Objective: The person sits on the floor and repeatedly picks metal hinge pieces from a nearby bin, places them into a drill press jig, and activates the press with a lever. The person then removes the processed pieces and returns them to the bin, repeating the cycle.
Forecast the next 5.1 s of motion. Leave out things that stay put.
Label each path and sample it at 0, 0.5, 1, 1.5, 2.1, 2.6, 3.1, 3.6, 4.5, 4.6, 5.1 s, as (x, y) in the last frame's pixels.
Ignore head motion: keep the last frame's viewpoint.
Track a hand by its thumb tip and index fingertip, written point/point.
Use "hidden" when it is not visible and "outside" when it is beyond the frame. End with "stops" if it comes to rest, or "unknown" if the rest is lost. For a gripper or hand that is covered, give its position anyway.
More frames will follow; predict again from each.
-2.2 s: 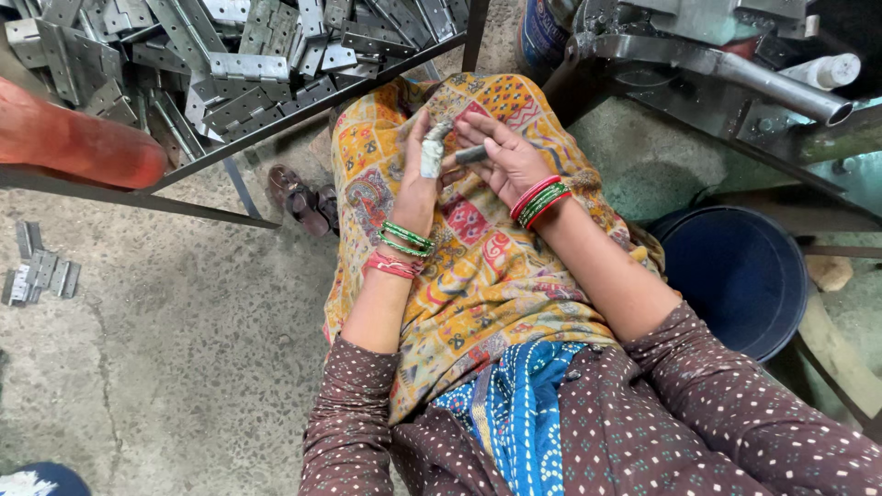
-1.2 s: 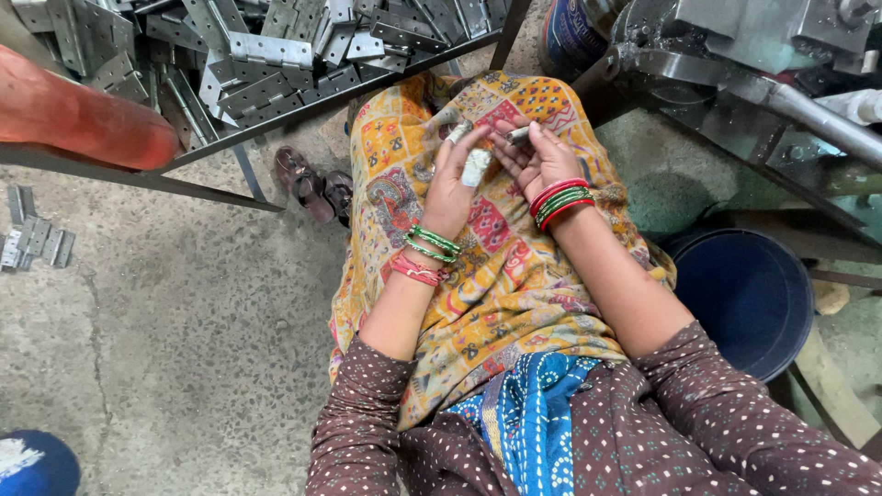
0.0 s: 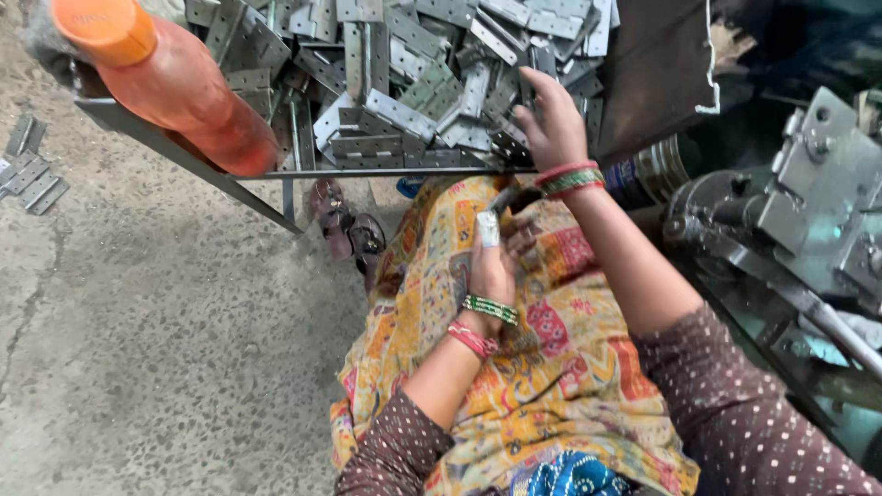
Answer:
left hand: (485, 225)/(503, 208) (478, 214)/(495, 193) (476, 211)/(496, 197) (471, 217)/(498, 203) (553, 265)/(562, 228) (582, 306)/(591, 256) (589, 310)/(592, 255) (516, 241)/(530, 231) (513, 226)/(538, 210) (533, 235)/(552, 217) (569, 254)/(570, 227)
right hand: (523, 114)/(530, 78) (494, 64)/(486, 55) (474, 93)/(487, 75) (567, 170)/(552, 156) (576, 266)/(569, 246) (553, 264)/(543, 246) (543, 269)/(537, 253) (595, 264)/(582, 242) (522, 321)/(526, 301) (524, 319)/(530, 298) (520, 312)/(517, 286)

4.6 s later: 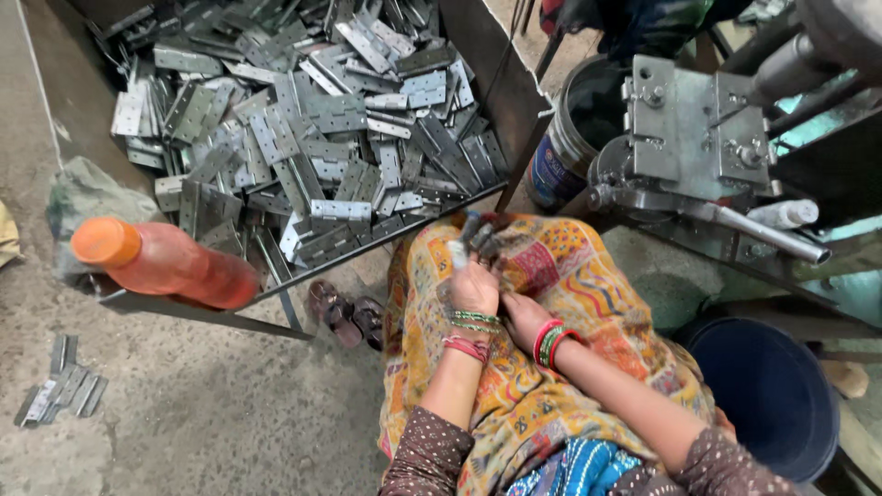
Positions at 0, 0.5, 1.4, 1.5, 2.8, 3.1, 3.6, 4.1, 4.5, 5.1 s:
steel press lever handle: (737, 220) (737, 220) (737, 220) (737, 220) (714, 220) (696, 217) (678, 233) (641, 280) (656, 266) (653, 258)
steel butt hinge: hidden hidden (467, 172) (525, 153) (683, 153) (688, 144) (683, 143) (683, 151) (692, 141) (692, 143)
left hand: (464, 247)/(473, 226) (502, 248)/(494, 227) (444, 192)/(451, 169) (484, 184)/(493, 157) (675, 200)/(671, 185) (681, 193)/(673, 185) (674, 191)/(666, 178) (679, 188)/(675, 169) (685, 183)/(677, 171) (682, 181)/(673, 177)
right hand: (501, 317)/(500, 297) (497, 313)/(486, 292) (463, 309)/(466, 307) (464, 312)/(465, 310) (775, 235)/(786, 211) (724, 217)/(726, 216) (706, 240)/(715, 249) (681, 305)/(688, 315) (670, 298)/(695, 295) (674, 294)/(696, 287)

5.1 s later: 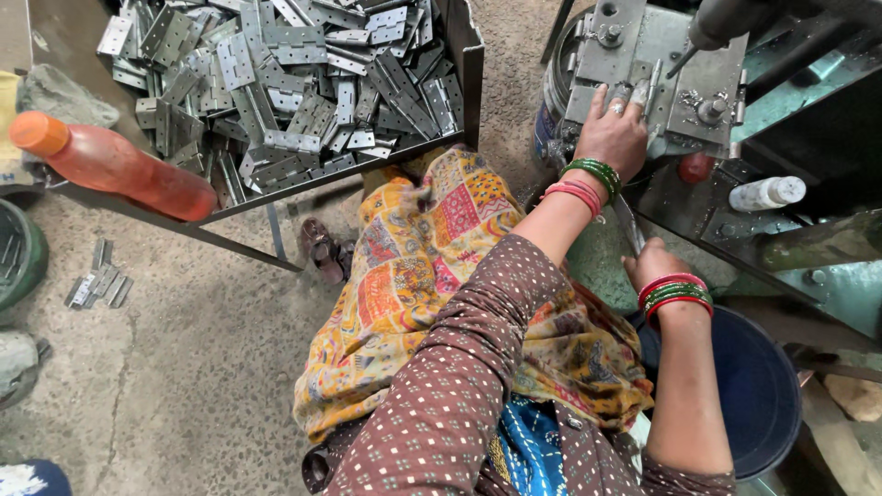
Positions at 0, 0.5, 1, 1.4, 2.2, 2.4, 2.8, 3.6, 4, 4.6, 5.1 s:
steel press lever handle: (627, 223) (627, 219) (626, 223) (628, 225) (625, 224) (624, 223) (623, 223) (623, 223) (621, 224) (620, 236) (621, 242)

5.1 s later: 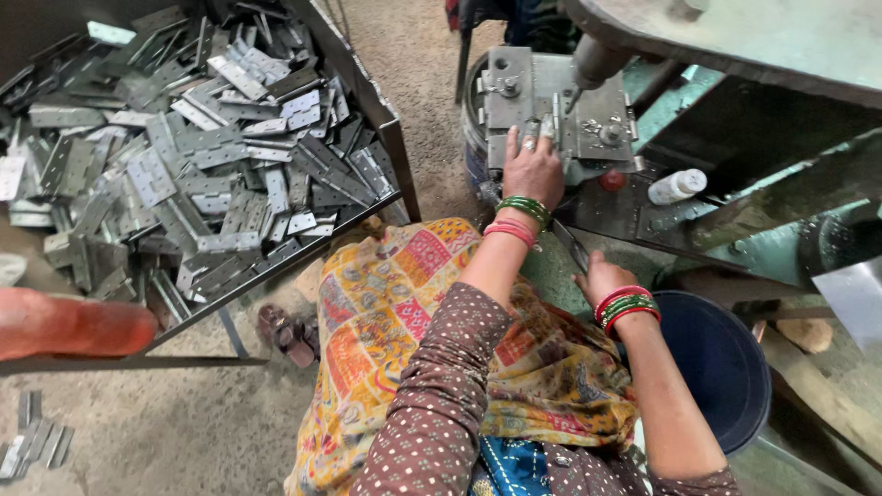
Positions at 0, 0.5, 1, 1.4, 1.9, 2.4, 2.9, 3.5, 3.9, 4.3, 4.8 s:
steel press lever handle: (572, 247) (570, 250) (559, 262) (554, 271) (561, 257) (557, 253) (546, 267) (552, 260) (553, 259) (558, 267) (556, 267)
steel butt hinge: (557, 120) (558, 132) (553, 133) (556, 133) (554, 117) (551, 120) (551, 118) (550, 104) (553, 101) stops
left hand: (553, 161)/(551, 147) (556, 170)/(550, 159) (555, 171)/(548, 163) (556, 175)/(549, 166) (551, 156)/(547, 153) (548, 157)/(543, 156) (550, 157)/(546, 158) (546, 139)/(542, 137) (548, 141)/(543, 141) stops
right hand: (575, 278)/(597, 268) (572, 280)/(595, 272) (561, 288)/(579, 284) (557, 295)/(574, 290) (564, 292)/(582, 289) (561, 286)/(580, 282) (550, 293)/(567, 288) stops

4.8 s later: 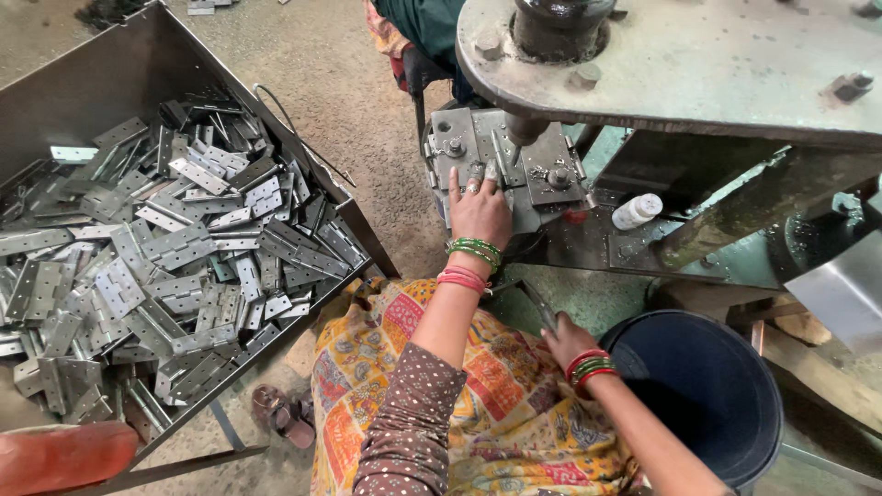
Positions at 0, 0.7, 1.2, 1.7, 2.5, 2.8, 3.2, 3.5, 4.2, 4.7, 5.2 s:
steel butt hinge: (500, 157) (492, 141) (498, 140) (519, 196) (505, 182) (478, 192) (485, 196) (483, 189) (505, 189) (500, 191) (496, 170)
left hand: (498, 196)/(497, 192) (490, 177)/(490, 182) (491, 182)/(490, 183) (522, 243)/(512, 235) (508, 192)/(504, 189) (485, 218)/(471, 196) (466, 206)/(477, 186) (474, 201)/(464, 175) (503, 220)/(498, 204) (502, 220)/(498, 210) (496, 201)/(495, 196)

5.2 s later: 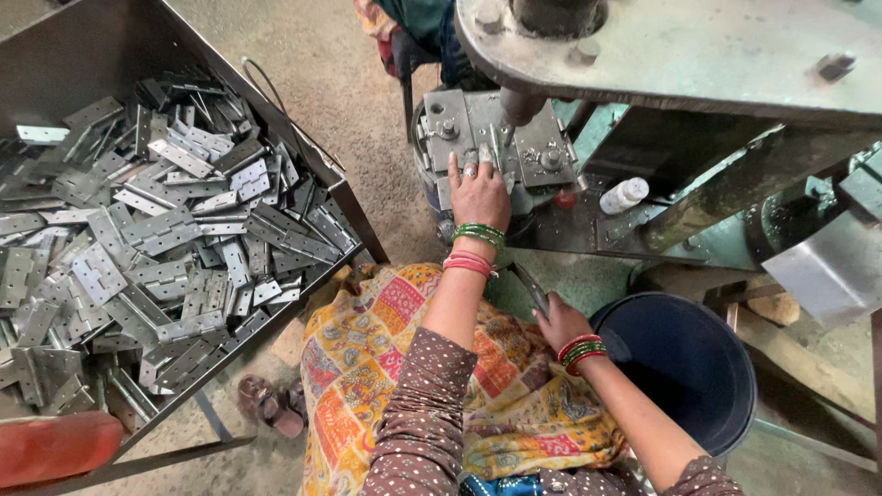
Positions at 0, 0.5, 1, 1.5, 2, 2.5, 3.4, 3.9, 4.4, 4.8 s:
steel press lever handle: (528, 284) (522, 293) (526, 286) (528, 274) (522, 291) (528, 281) (531, 282) (540, 275) (541, 265) (549, 266)
steel butt hinge: (496, 152) (497, 158) (492, 143) (492, 143) (494, 142) (496, 122) (496, 124) (455, 146) hidden hidden
left hand: (495, 183)/(494, 178) (495, 184)/(493, 177) (491, 172)/(489, 170) (488, 176)/(486, 177) (494, 188)/(492, 186) (492, 165)/(491, 166) (503, 180)/(497, 181) (483, 192)/(478, 163) (320, 240)/(317, 227) (316, 239)/(322, 235)
right hand: (534, 311)/(548, 303) (529, 313)/(543, 305) (535, 316)/(551, 310) (535, 308)/(553, 302) (529, 316)/(543, 307) (534, 310)/(549, 305) (539, 318)/(553, 305) (551, 310)/(568, 298) (553, 300)/(572, 286) (556, 299)/(577, 295)

